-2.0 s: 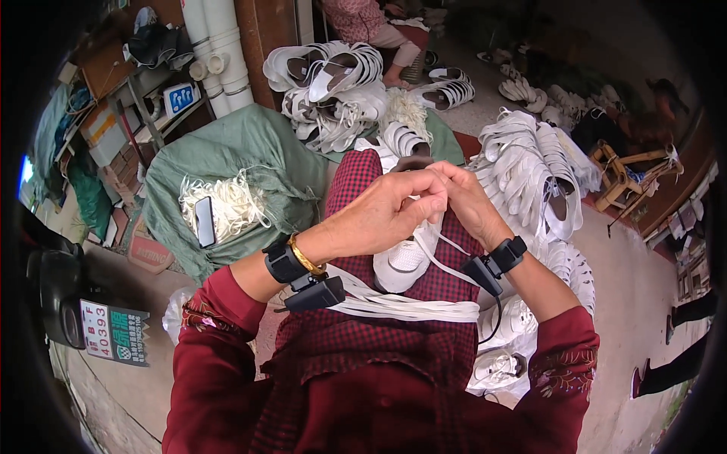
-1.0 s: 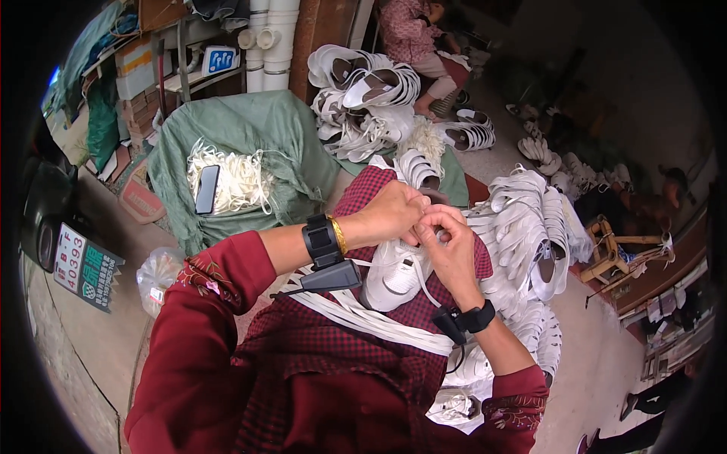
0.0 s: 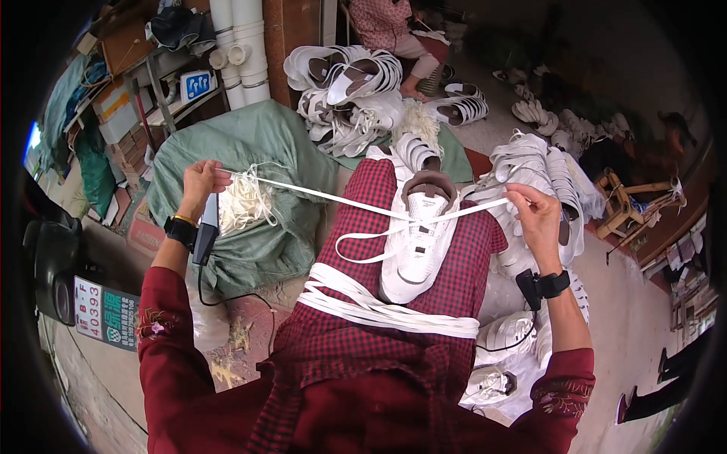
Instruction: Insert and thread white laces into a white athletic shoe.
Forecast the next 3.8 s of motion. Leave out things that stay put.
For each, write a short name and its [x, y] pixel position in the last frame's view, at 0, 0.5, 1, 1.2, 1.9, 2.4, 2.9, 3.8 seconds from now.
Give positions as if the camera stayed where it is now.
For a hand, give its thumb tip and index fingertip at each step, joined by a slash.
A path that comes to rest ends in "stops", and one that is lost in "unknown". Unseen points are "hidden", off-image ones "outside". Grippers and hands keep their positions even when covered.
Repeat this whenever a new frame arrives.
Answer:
flat white shoelace: [416, 221] [409, 227] [432, 224] [426, 229] [427, 231] [422, 225] [412, 222] [419, 231]
left hand: [214, 157]/[223, 165] [374, 229]/[373, 209] [407, 249]/[411, 232] [407, 251]/[410, 234] [415, 254]/[412, 234] [399, 216]/[387, 214] [375, 195]/[366, 196] [402, 249]/[403, 237]
right hand: [511, 192]/[507, 188] [516, 213]/[521, 196] [453, 241]/[455, 222] [446, 246]/[446, 233] [444, 244]/[447, 235] [451, 218]/[450, 209] [449, 222]/[444, 214] [438, 228]/[442, 222]

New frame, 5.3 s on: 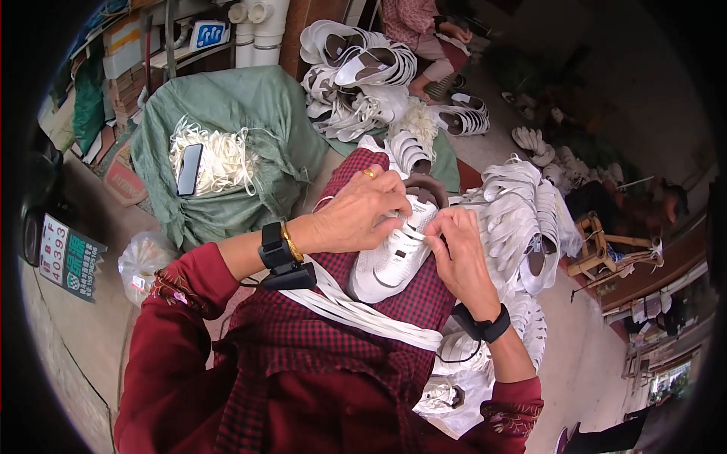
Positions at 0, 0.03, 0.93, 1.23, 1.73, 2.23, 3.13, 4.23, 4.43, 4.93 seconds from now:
flat white shoelace: [409, 232] [410, 232] [385, 216] [398, 231] [407, 235] [402, 233] [402, 234] [345, 222] [334, 218] [398, 242]
left hand: [392, 224]/[403, 213] [397, 229]/[406, 218] [190, 104]/[203, 104] [178, 149]/[186, 143] [181, 168]/[189, 162] [226, 150]/[238, 146] [387, 227]/[388, 224] [393, 233]/[400, 226] [395, 230]/[401, 224] [389, 224]/[394, 221]
right hand: [429, 238]/[434, 230] [427, 241]/[432, 233] [424, 229]/[423, 222] [588, 231]/[586, 213] [612, 287]/[613, 280] [534, 235]/[532, 232] [431, 236]/[432, 234] [420, 238]/[421, 229] [417, 238]/[418, 227] [415, 232]/[413, 221]

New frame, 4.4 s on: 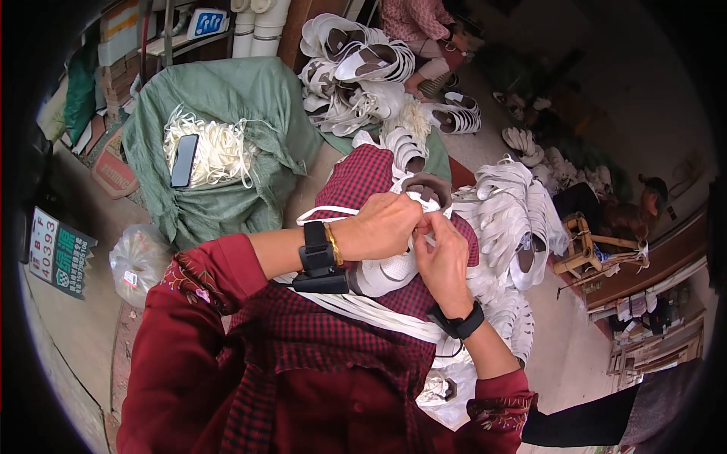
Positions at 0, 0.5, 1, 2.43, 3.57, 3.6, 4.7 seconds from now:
white athletic shoe with brown lining: [404, 250] [396, 240] stops
flat white shoelace: [341, 213] [403, 238] [404, 236] [377, 216] [399, 232] stops
left hand: [401, 226]/[406, 221] [395, 220]/[399, 217] [395, 222]/[391, 218] [273, 161]/[270, 159] [387, 225]/[383, 224] [388, 224]/[383, 223] [386, 215]/[390, 212]
right hand: [421, 235]/[423, 224] [419, 228]/[418, 218] [417, 230]/[419, 222] [441, 226]/[432, 213] [417, 200]/[424, 199] stops

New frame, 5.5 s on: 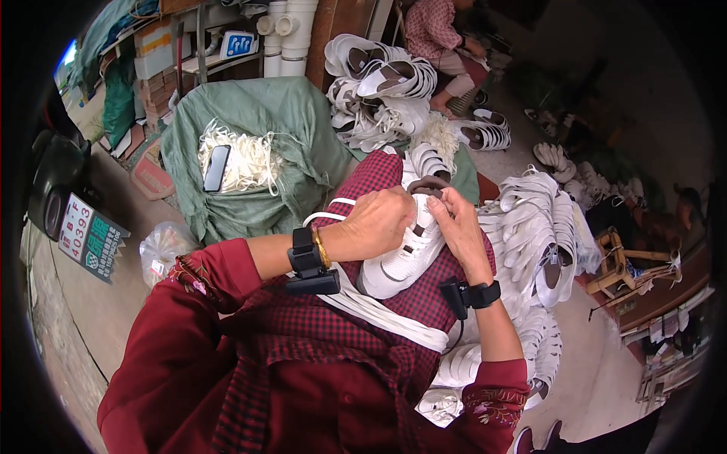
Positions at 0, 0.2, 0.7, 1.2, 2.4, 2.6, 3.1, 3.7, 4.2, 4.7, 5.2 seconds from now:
flat white shoelace: [409, 238] [412, 239] [418, 240] [416, 236] [459, 240] [441, 235] [425, 227] [420, 227] [417, 227] [417, 232] [415, 233]
left hand: [403, 221]/[402, 220] [407, 220]/[406, 215] [407, 226]/[420, 217] [418, 215]/[433, 186] [415, 209]/[427, 194] [397, 202]/[397, 196] [395, 210]/[389, 209] [366, 208]/[372, 191] [212, 119]/[214, 111] [251, 124]/[262, 112] [395, 210]/[399, 208]
right hand: [428, 199]/[437, 208] [429, 198]/[440, 208] [434, 201]/[437, 204] [439, 239]/[443, 225] [582, 314]/[584, 307] [561, 313]/[563, 306] [457, 244]/[461, 250] [470, 255]/[472, 248] [599, 298]/[599, 296] [576, 298]/[578, 290] [445, 238]/[450, 238]

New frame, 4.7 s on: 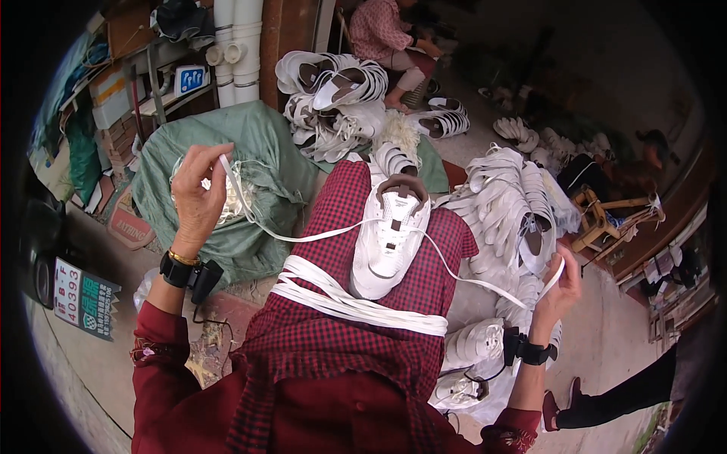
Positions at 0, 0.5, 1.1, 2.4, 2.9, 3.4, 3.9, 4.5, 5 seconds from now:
flat white shoelace: [394, 230] [393, 232] [389, 232] [395, 229] [377, 226] [412, 222] [399, 221] [415, 226] [413, 235]
left hand: [221, 160]/[229, 147] [369, 214]/[373, 212] [363, 217]/[365, 215] [372, 210]/[379, 207] [374, 223]/[376, 207] [379, 230]/[385, 216] [355, 213]/[361, 201] [395, 211]/[399, 206] [404, 223]/[405, 218]
right hand: [558, 258]/[558, 250] [422, 230]/[426, 229] [416, 227]/[419, 222] [432, 216]/[419, 211] [386, 218]/[394, 212] [515, 177]/[521, 179] [458, 207]/[457, 187] [421, 242]/[418, 213] [415, 242]/[422, 220]

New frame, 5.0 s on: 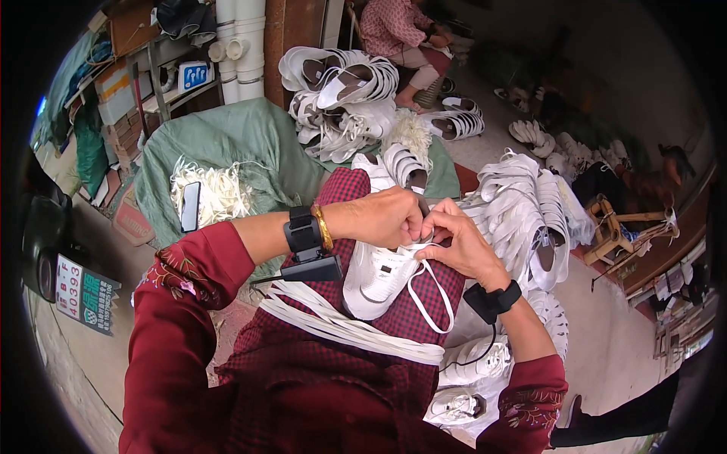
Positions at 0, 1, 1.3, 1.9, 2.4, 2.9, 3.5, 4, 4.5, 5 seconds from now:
white athletic shoe with brown lining: [384, 261] [386, 255] [388, 256] [396, 254] [390, 248] [390, 243] [387, 246] stops
flat white shoelace: [416, 252] [394, 237] [395, 233] [396, 239] [384, 246] [379, 250] [377, 250] [397, 246] [393, 244] [393, 241]
left hand: [406, 239]/[408, 234] [323, 154]/[320, 152] [253, 145]/[256, 144] [346, 195]/[356, 185] [368, 205]/[369, 202] [368, 215]/[365, 213] [364, 215]/[364, 211] [380, 223]/[385, 211] [369, 229]/[375, 204] [364, 224]/[360, 218]
right hand: [417, 260]/[426, 236] [428, 241]/[431, 233] [431, 234]/[430, 231] [443, 272]/[428, 260] [396, 290]/[407, 285] [402, 266]/[419, 261] [400, 273]/[412, 274] [429, 271]/[435, 254] [443, 260]/[448, 249] [438, 249]/[443, 240]

